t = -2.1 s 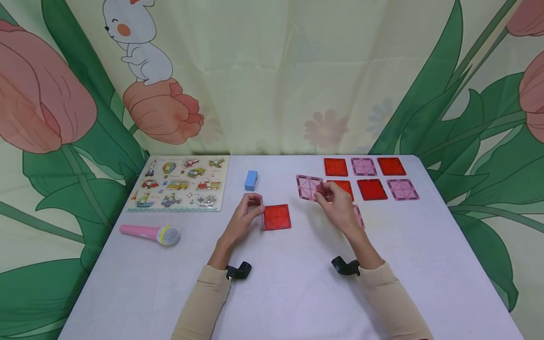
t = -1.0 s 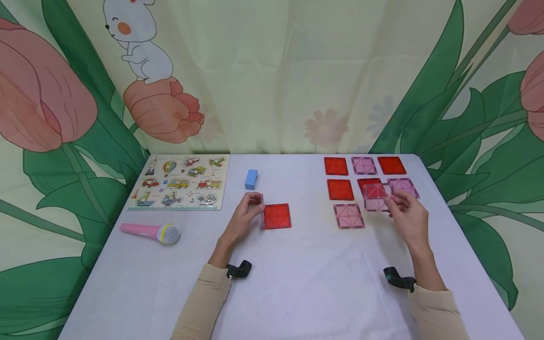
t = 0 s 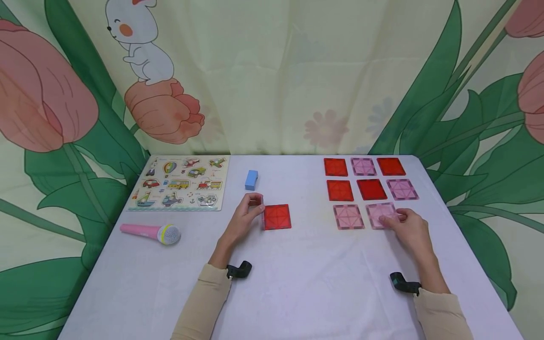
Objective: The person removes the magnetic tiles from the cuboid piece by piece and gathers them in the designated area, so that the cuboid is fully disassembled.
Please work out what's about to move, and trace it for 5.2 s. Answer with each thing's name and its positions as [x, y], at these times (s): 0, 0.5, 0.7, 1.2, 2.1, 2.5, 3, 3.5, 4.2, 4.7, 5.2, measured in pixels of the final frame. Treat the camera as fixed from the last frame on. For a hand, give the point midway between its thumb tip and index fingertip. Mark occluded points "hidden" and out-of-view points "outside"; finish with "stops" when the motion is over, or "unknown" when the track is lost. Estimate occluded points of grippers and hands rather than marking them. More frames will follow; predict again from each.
red square magnetic tile: [277, 216] [277, 216] [277, 216] [277, 216] [277, 216] [277, 216] [277, 217] [280, 217] [289, 212] [290, 211] [298, 203]
right hand: [395, 215] [394, 219] [394, 220] [385, 207] [329, 194] [304, 202] [286, 215] [288, 218] [298, 212] [298, 207] [308, 198]

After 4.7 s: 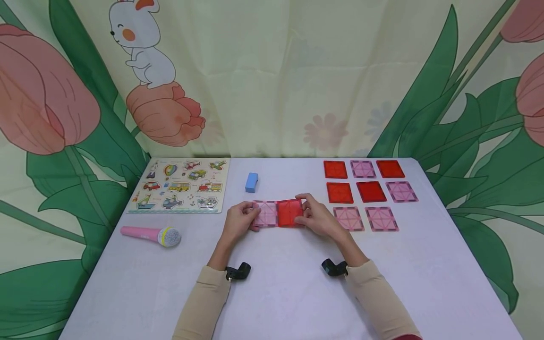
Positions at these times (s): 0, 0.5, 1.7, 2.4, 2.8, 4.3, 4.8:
red square magnetic tile: [290, 212] [298, 205] [371, 197] [410, 210] [414, 214] stops
pink square magnetic tile: [264, 213] [265, 213] [265, 215] [266, 215] [270, 215] [344, 250] [355, 257]
left hand: [261, 209] [261, 208] [260, 209] [260, 210] [264, 210] [337, 248] [347, 254]
right hand: [298, 209] [308, 200] [388, 194] [429, 207] [434, 211] [426, 217] [425, 217]

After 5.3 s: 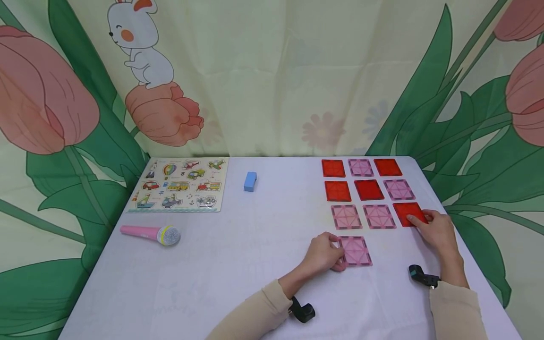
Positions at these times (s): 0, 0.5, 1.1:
left hand: [346, 247] [346, 250] [318, 221]
right hand: [423, 215] [419, 204] [393, 186]

